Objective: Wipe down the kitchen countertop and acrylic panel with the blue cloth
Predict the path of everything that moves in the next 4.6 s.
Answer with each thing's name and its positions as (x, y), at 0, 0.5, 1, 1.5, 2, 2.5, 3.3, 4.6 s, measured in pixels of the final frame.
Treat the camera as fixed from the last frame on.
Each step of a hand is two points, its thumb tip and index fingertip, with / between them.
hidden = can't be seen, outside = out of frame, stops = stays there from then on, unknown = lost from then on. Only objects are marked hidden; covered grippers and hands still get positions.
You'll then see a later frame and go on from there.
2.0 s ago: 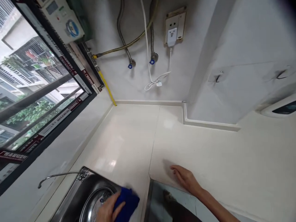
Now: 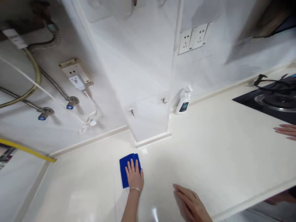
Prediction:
blue cloth: (130, 170) (124, 147) (125, 137) (129, 163) (167, 161) (176, 140) (112, 176) (218, 183)
left hand: (140, 170)/(137, 160) (131, 147)/(129, 140) (132, 136)/(130, 131) (138, 165)/(136, 157) (178, 170)/(178, 159) (186, 147)/(186, 138) (120, 173)/(118, 166) (237, 214)/(242, 195)

